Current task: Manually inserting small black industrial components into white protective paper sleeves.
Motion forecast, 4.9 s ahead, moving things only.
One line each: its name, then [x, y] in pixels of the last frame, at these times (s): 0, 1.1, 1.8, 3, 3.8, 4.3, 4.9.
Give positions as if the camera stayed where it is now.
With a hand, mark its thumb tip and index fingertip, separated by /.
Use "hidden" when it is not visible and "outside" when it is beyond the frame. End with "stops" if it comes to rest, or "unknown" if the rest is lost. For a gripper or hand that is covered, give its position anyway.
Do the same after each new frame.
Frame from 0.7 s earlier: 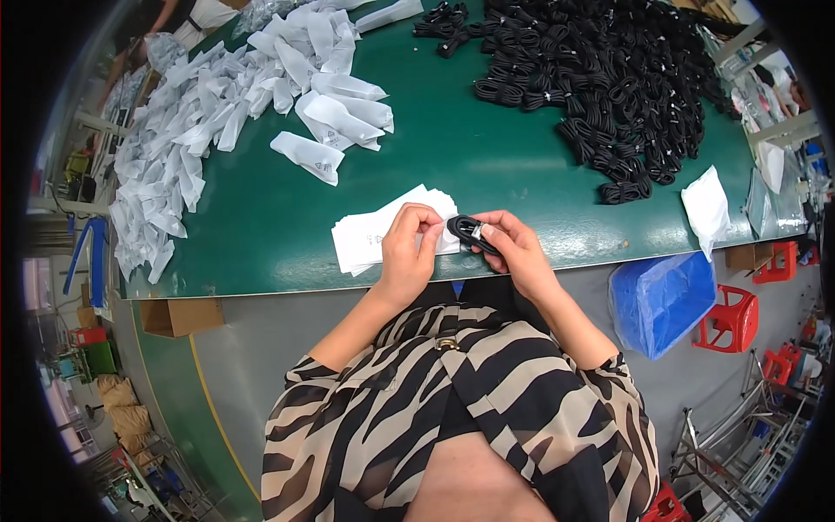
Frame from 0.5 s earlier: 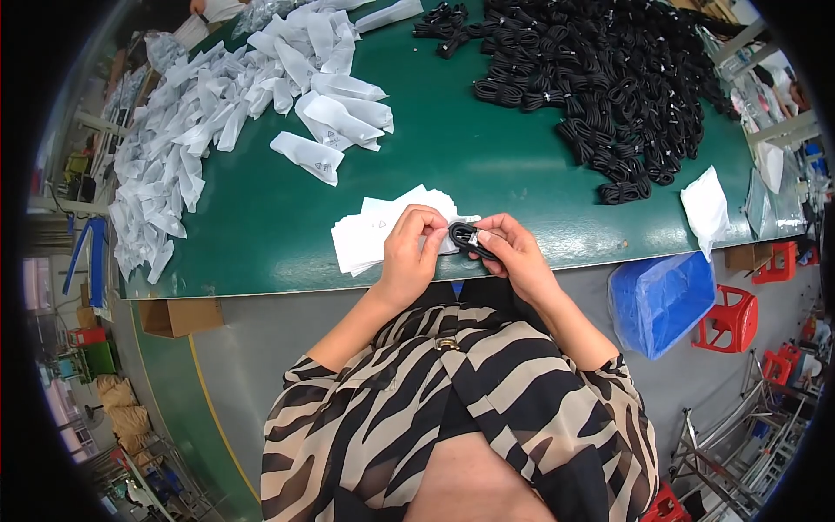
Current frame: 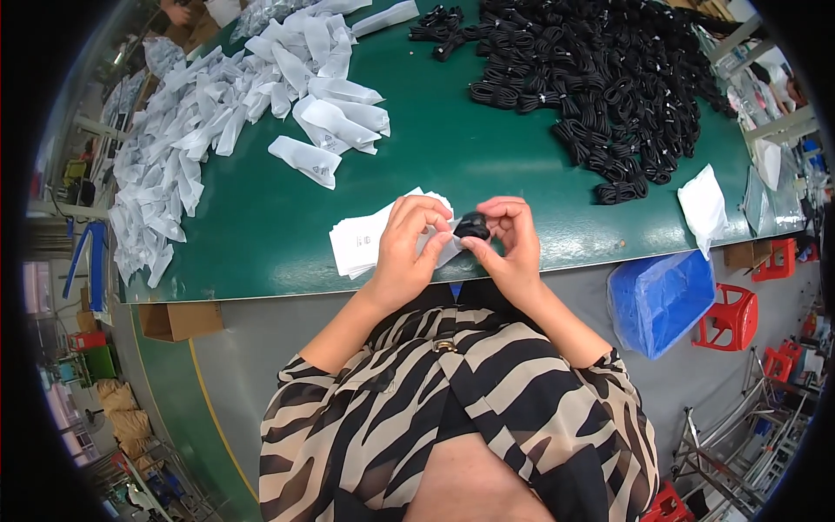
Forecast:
white protective sleeve: [437, 240] [322, 127] stops
coiled black cable: hidden [492, 208] [476, 235] hidden hidden hidden hidden
white protective sleeve: hidden [382, 235] [395, 226] hidden hidden [296, 188] [296, 188]
coiled black cable: [494, 95] [494, 95] [494, 95] [486, 140] [490, 137] [482, 194] [479, 236]
left hand: [446, 232]/[441, 229] [446, 235]/[442, 228] [446, 242]/[443, 239] [303, 109]/[310, 114] [343, 157]/[344, 142] [442, 232]/[439, 230] [444, 239]/[441, 236]
right hand: [463, 242]/[477, 216] [498, 219]/[506, 202] [468, 249]/[475, 227] [498, 159]/[500, 135] [497, 148]/[503, 132] [490, 204]/[489, 181] [477, 249]/[475, 230]

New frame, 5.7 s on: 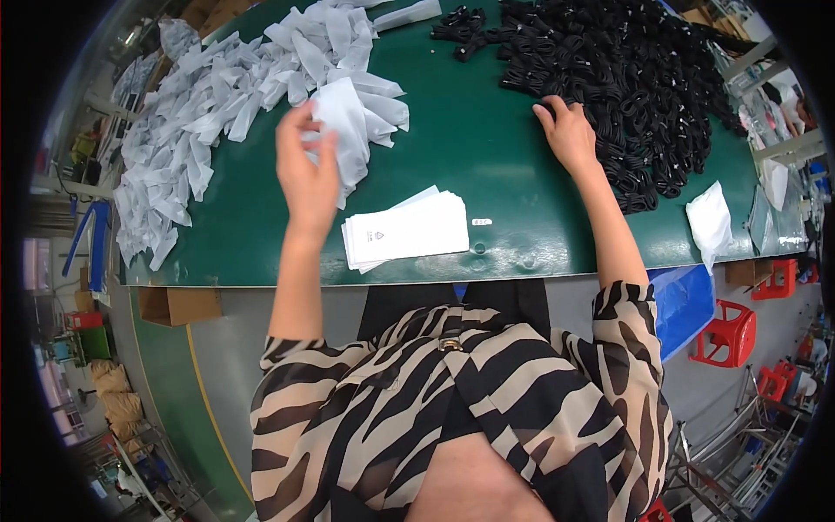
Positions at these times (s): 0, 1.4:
white protective sleeve: [342, 128] [333, 148]
coiled black cable: [558, 108] [480, 234]
left hand: [337, 134]/[325, 114] [450, 228]/[444, 224]
right hand: [541, 107]/[548, 93] [481, 243]/[487, 225]

